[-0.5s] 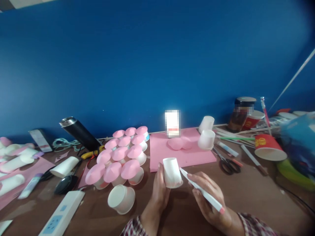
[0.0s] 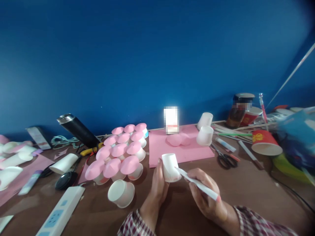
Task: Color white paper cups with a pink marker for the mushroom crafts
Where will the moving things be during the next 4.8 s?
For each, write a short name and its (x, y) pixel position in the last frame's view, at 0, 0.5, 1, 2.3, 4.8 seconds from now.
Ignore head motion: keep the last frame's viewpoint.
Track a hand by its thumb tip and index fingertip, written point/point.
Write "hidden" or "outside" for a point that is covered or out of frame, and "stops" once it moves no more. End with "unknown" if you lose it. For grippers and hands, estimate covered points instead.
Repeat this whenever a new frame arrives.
white paper cup: (171, 167) (170, 168) (171, 168) (165, 165) (174, 170)
white marker with pink end: (198, 184) (197, 184) (197, 185) (195, 211) (198, 183)
left hand: (161, 157)/(171, 160) (162, 157)/(171, 162) (161, 156)/(170, 164) (154, 157)/(168, 157) (168, 158)/(172, 164)
right hand: (195, 181)/(189, 181) (193, 180)/(187, 180) (192, 182)/(187, 182) (185, 207)/(182, 203) (192, 178)/(188, 182)

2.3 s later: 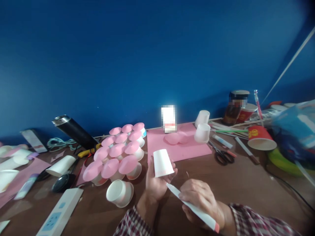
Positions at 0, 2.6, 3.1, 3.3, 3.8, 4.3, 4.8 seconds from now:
white paper cup: (163, 163) (172, 168) stops
white marker with pink end: (193, 207) (195, 180) (197, 178) (198, 175) (199, 171) stops
left hand: (152, 156)/(166, 155) (166, 157)/(170, 162) unknown
right hand: (183, 203)/(180, 200) (189, 175)/(185, 179) (190, 172)/(187, 175) (191, 171)/(188, 173) (192, 168)/(191, 168) stops

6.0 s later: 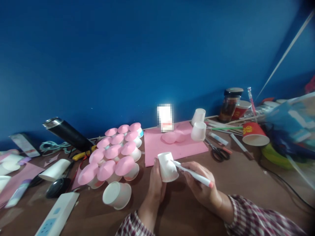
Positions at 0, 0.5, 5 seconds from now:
white marker with pink end: (192, 173) (192, 173) (188, 178)
left hand: (157, 156)/(168, 159) (157, 156)/(168, 159) (168, 169)/(155, 158)
right hand: (186, 170)/(181, 169) (186, 170)/(181, 169) (182, 177)/(176, 175)

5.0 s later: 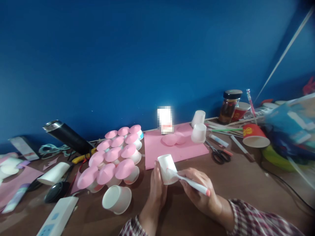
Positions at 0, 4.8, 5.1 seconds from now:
left hand: (169, 172)/(155, 160) (163, 177)/(161, 167) unknown

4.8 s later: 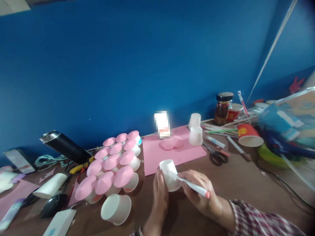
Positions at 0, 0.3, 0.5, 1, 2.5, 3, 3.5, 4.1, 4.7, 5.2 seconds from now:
white marker with pink end: (190, 184) (190, 184) (190, 184) (190, 184) (195, 189) (190, 183) stops

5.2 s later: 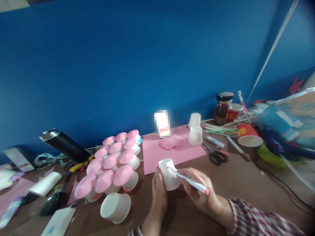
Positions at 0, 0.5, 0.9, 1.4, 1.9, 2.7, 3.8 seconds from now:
white marker with pink end: (189, 180) (189, 181) (190, 183) (188, 185) (186, 184) (188, 187) (188, 183)

